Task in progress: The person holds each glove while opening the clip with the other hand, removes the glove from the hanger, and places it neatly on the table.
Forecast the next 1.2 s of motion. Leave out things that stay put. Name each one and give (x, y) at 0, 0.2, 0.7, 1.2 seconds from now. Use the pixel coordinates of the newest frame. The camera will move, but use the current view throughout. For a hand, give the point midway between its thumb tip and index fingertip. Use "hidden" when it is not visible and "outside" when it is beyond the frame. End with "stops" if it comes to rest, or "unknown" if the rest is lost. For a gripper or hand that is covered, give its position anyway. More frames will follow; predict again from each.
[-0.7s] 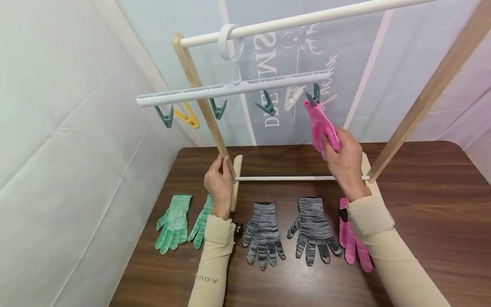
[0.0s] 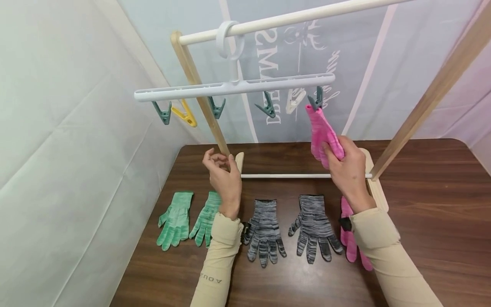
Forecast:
pink glove: (324, 137) (323, 135) (322, 139) (316, 143)
left hand: (226, 151) (236, 152) (288, 146) (303, 124)
right hand: (332, 142) (332, 142) (331, 146) (324, 150)

